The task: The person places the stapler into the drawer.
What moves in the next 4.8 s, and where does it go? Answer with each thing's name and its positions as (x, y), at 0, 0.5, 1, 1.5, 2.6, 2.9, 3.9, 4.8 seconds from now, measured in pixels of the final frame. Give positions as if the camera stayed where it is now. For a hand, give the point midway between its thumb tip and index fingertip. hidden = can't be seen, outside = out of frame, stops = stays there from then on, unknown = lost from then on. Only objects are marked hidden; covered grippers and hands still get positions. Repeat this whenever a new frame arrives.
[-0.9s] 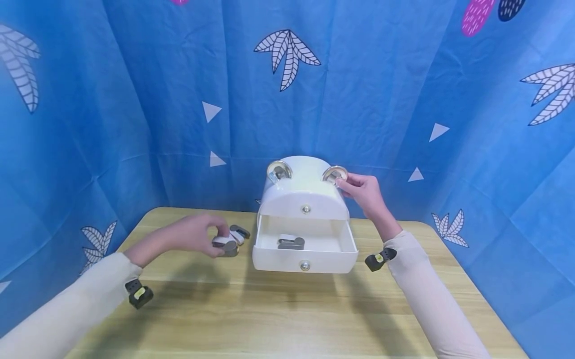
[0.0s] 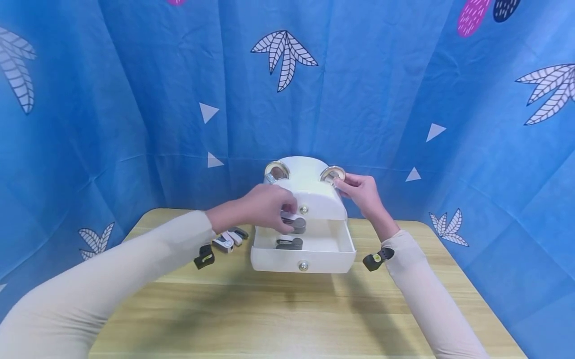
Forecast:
gray and white mini stapler: (295, 223) (327, 231) (331, 239) (324, 242) (317, 244) stops
left hand: (289, 225) (320, 231) (323, 239) (319, 244) (325, 234) (319, 226) (302, 293) (305, 272)

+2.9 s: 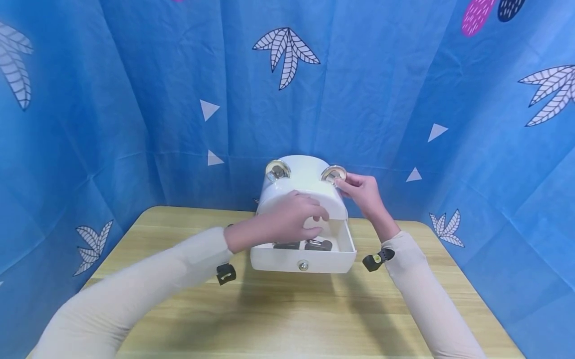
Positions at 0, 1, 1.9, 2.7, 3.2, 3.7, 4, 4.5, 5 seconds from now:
gray and white mini stapler: (318, 244) (318, 244) (318, 244) (316, 225) hidden hidden hidden hidden hidden
white rectangular drawer with gold knob: (303, 254) (303, 254) (303, 253) (302, 235) (301, 227) stops
left hand: (321, 226) (303, 292) (306, 272) (303, 248) (303, 237) (303, 236) (299, 244) (294, 252) (296, 251)

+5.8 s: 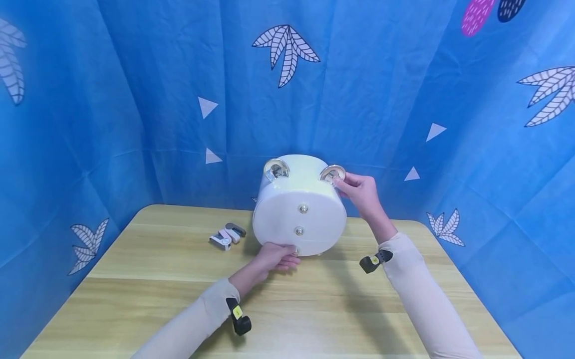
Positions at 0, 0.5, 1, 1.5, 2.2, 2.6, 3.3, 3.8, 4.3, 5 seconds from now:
white curved drawer with gold knob: (298, 248) (298, 250) (298, 259) (296, 265) (295, 273) stops
left hand: (293, 252) (294, 256) (295, 273) (294, 283) (292, 295) (286, 297) (229, 226) (223, 236) (216, 243) (208, 251)

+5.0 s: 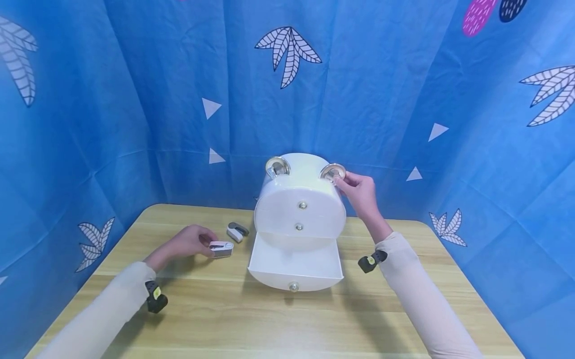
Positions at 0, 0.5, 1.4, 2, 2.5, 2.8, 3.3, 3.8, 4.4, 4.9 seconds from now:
pink and white mini stapler: (221, 248) (233, 236) (265, 248) (299, 263) stops
left hand: (211, 250) (222, 237) (256, 250) (261, 249) (254, 241) (241, 229) (230, 223) (230, 227) (228, 235) (220, 235)

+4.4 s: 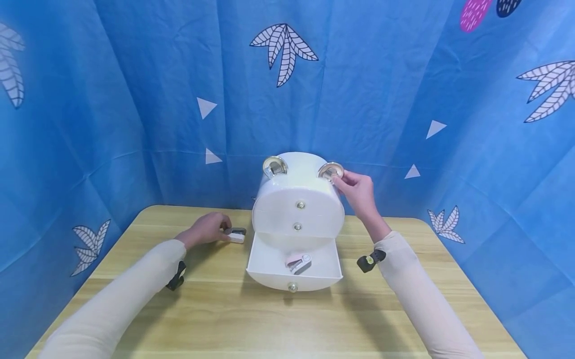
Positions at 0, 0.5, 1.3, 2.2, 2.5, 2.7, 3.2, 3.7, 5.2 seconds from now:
white mini stapler with dark gray top: (235, 235) (226, 237) (236, 227) (265, 251) (263, 254) (262, 257) (262, 256) (265, 256) (280, 261)
left hand: (226, 236) (217, 237) (224, 228) (255, 248) (255, 251) (254, 254) (255, 252) (258, 252) (285, 253)

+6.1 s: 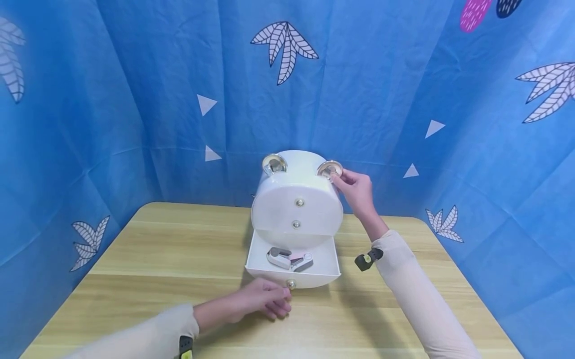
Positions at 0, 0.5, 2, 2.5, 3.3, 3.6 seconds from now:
left hand: (286, 298) (288, 292) (291, 284) (293, 283) (292, 278) (292, 275)

